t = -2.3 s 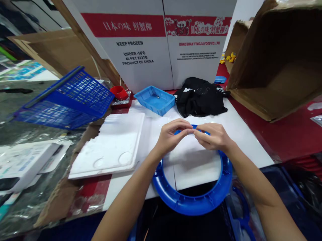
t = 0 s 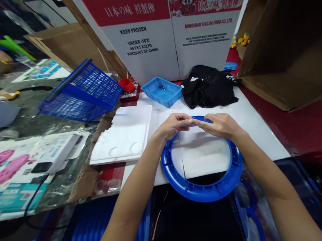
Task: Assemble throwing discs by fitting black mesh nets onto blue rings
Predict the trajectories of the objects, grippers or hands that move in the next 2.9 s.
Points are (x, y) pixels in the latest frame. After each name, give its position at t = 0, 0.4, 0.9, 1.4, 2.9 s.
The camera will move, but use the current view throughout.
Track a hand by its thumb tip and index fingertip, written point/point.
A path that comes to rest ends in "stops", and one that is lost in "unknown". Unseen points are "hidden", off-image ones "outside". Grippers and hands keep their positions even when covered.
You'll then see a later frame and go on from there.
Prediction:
left hand: (195, 121)/(192, 122) (193, 125)/(191, 125) (196, 124)/(191, 124) (194, 117)/(189, 118) (197, 117)/(201, 113)
right hand: (203, 124)/(191, 121) (200, 129)/(189, 124) (200, 129)/(191, 124) (209, 114)/(212, 114) (208, 125)/(199, 114)

